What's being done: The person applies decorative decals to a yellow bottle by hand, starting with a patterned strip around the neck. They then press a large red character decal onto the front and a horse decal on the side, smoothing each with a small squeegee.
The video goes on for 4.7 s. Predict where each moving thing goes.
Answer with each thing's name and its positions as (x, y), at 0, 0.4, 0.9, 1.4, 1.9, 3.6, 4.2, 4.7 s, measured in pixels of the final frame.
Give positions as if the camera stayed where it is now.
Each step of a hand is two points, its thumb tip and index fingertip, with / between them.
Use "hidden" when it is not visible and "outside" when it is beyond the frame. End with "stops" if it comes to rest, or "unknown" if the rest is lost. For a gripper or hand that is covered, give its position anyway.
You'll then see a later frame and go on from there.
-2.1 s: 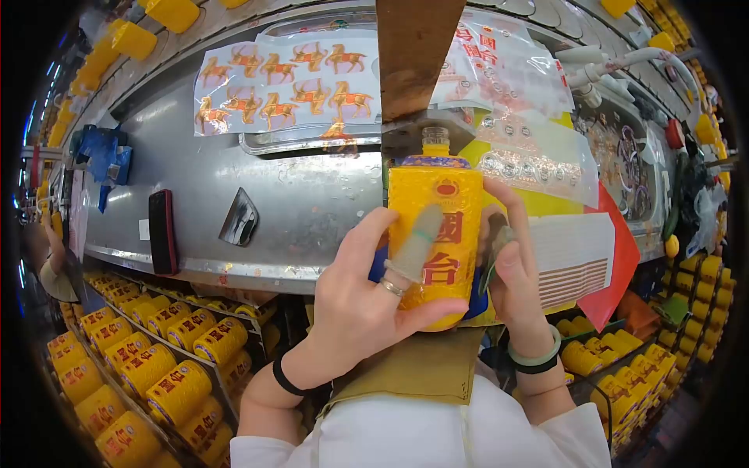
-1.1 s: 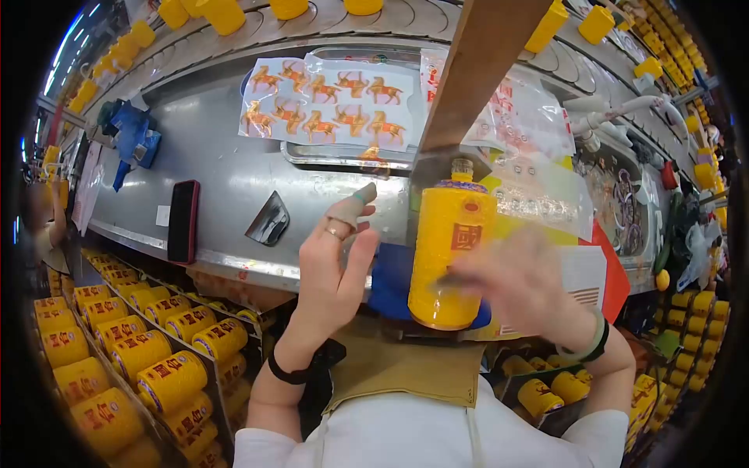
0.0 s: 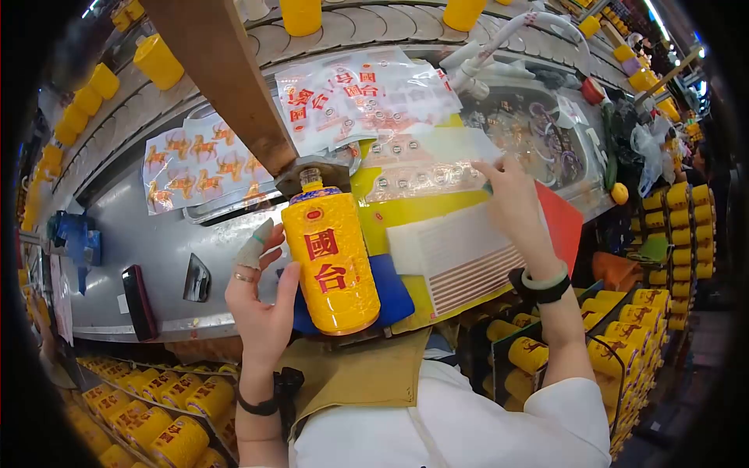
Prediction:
green and black squeegee: hidden hidden hidden hidden (404, 344) (391, 276) stops
left hand: (290, 265)/(269, 224) (292, 261)/(272, 223) (291, 262)/(271, 223) (292, 269)/(276, 230) (359, 354)/(280, 248) (328, 321)/(289, 258) unknown
right hand: (490, 191)/(472, 171) (494, 158)/(499, 143) (494, 132)/(496, 133) (507, 138)/(513, 133) (386, 332)/(356, 326) (342, 295)/(364, 266) stops

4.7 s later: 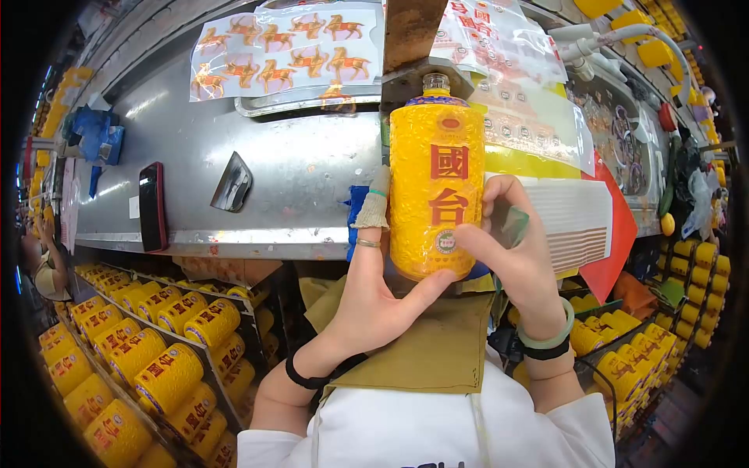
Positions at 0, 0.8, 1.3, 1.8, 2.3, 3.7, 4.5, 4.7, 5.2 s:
green and black squeegee: (514, 226) (513, 227) (502, 220) (473, 200) (484, 266) (515, 239) (505, 237) stops
right hand: (454, 232)/(479, 205) (452, 235)/(479, 206) (492, 216)/(503, 174) (484, 225)/(466, 186) (496, 253)/(504, 229) (520, 235)/(524, 210) (458, 242)/(478, 218) (456, 240)/(479, 216) (517, 216)/(511, 191)

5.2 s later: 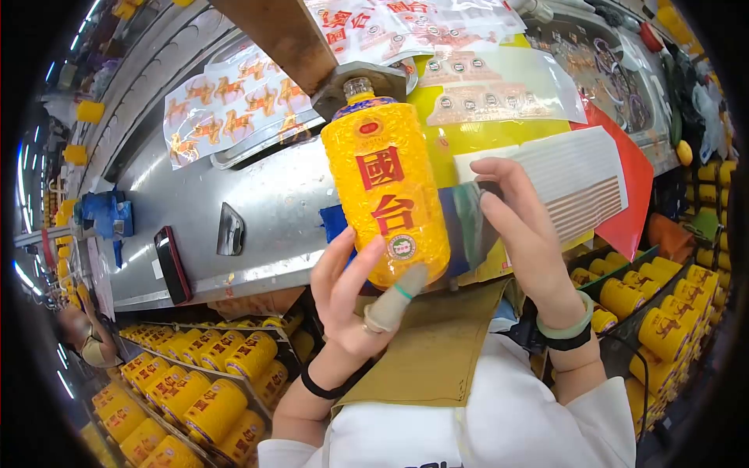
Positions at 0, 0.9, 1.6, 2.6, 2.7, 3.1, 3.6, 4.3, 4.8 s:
green and black squeegee: (474, 220) (458, 283) (446, 307) (413, 261) (389, 240) (389, 244) (389, 249) (469, 70) (506, 92)
round emblem decal: (401, 248) (397, 248) (433, 234) (398, 242) (398, 243) (398, 247) (400, 248) (403, 248) (410, 248)
left hand: (414, 284)/(392, 245) (393, 271)/(373, 244) (400, 269)/(357, 221) (407, 265)/(339, 197) (407, 265)/(330, 198) (403, 268)/(328, 200) (409, 270)/(337, 201) (437, 266)/(383, 181) (403, 277)/(346, 208)
right hand: (482, 199)/(472, 172) (470, 267)/(469, 246) (452, 288)/(452, 269) (446, 249)/(427, 207) (427, 235)/(390, 211) (425, 330)/(394, 333) (432, 241)/(399, 231) (475, 71)/(461, 27) (522, 75)/(518, 29)

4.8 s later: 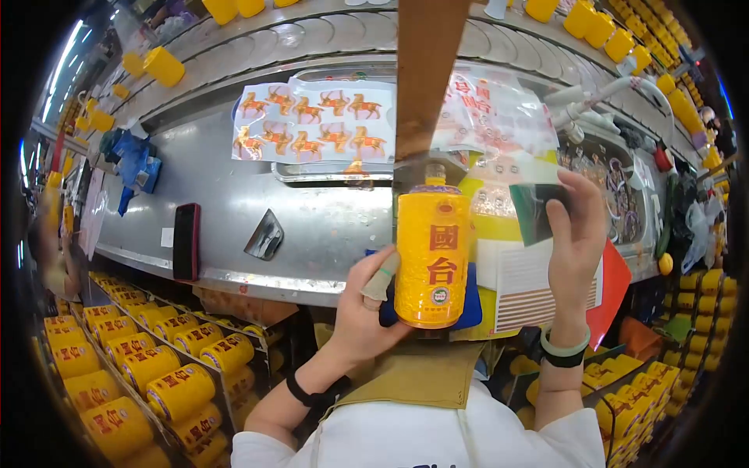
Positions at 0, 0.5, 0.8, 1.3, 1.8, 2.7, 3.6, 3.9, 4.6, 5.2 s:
green and black squeegee: (537, 211) (561, 253) (523, 290) (466, 321) (525, 271) (489, 244) stops
horse decal: (357, 172) (357, 172) (369, 181) (397, 203) (435, 234) (442, 248) stops
left hand: (424, 318)/(407, 256) (431, 310)/(435, 267) (353, 190)/(360, 167) (349, 171)/(352, 155) (435, 281)/(443, 253) (416, 243)/(398, 197) (437, 270)/(400, 198) (438, 269)/(402, 201) (435, 276)/(399, 203) (447, 277)/(404, 202)
right hand: (551, 202)/(559, 172) (536, 238)/(543, 218) (479, 287)/(499, 260) (435, 325)/(430, 298) (487, 264)/(498, 230) (454, 244)/(468, 196) stops

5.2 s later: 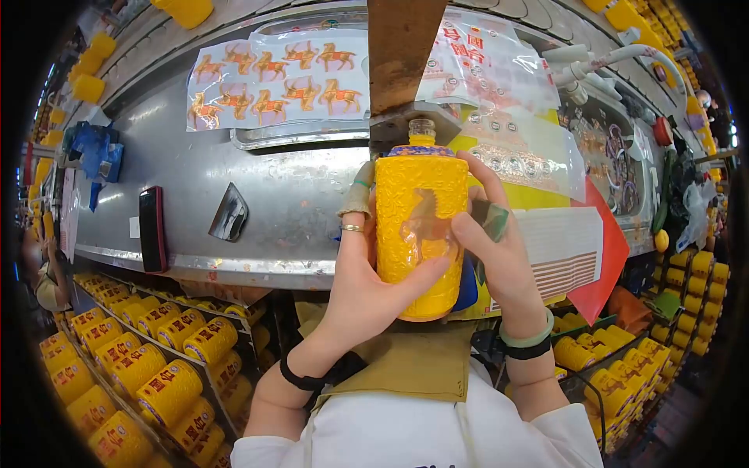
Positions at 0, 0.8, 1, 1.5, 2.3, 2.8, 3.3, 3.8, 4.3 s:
green and black squeegee: (489, 219) (490, 218) (492, 217) (494, 216) (482, 211) (433, 201) (510, 200) (491, 212) (492, 213)
left hand: (440, 263)/(384, 168) (429, 259)/(383, 171) (426, 256)/(381, 171) (422, 246)/(378, 169) (416, 236)/(369, 161) (408, 229)/(380, 168) (407, 213)/(380, 148) (411, 212)/(383, 151) (417, 217)/(386, 154)
right hand: (446, 218)/(460, 158) (449, 215)/(460, 157) (447, 213)/(460, 155) (445, 217)/(459, 158) (467, 205)/(471, 147) (470, 193)/(447, 157) (483, 206)/(486, 164) (437, 217)/(459, 161) (439, 218)/(459, 161)

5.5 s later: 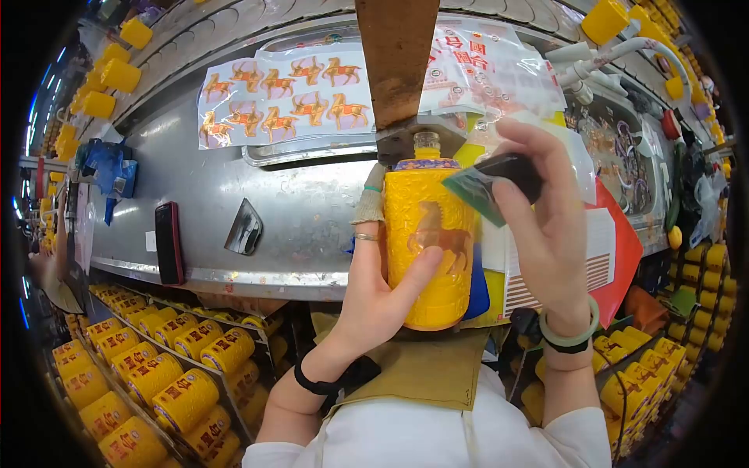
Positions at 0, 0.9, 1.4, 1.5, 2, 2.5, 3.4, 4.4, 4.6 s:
green and black squeegee: (490, 187) (514, 237) (515, 237) (517, 233) (443, 290) (524, 229) (535, 230) (463, 221) (430, 283)
horse decal: (439, 238) (421, 241) (418, 238) (418, 239) (422, 238) (447, 238) (451, 237) (447, 233) (446, 233)
left hand: (439, 252)/(401, 185) (445, 313)/(408, 231) (439, 310)/(431, 237) (436, 309)/(446, 251) (436, 309)/(383, 222) (434, 309)/(366, 202) (439, 234)/(393, 168) (376, 271)/(356, 185) (446, 353)/(376, 222)
right hand: (491, 194)/(488, 143) (521, 224)/(538, 189) (523, 226)/(538, 190) (525, 221)/(543, 183) (456, 329)/(437, 319) (528, 240)/(530, 208) (482, 237)/(513, 179) (478, 272)/(453, 258) (471, 304)/(443, 281)

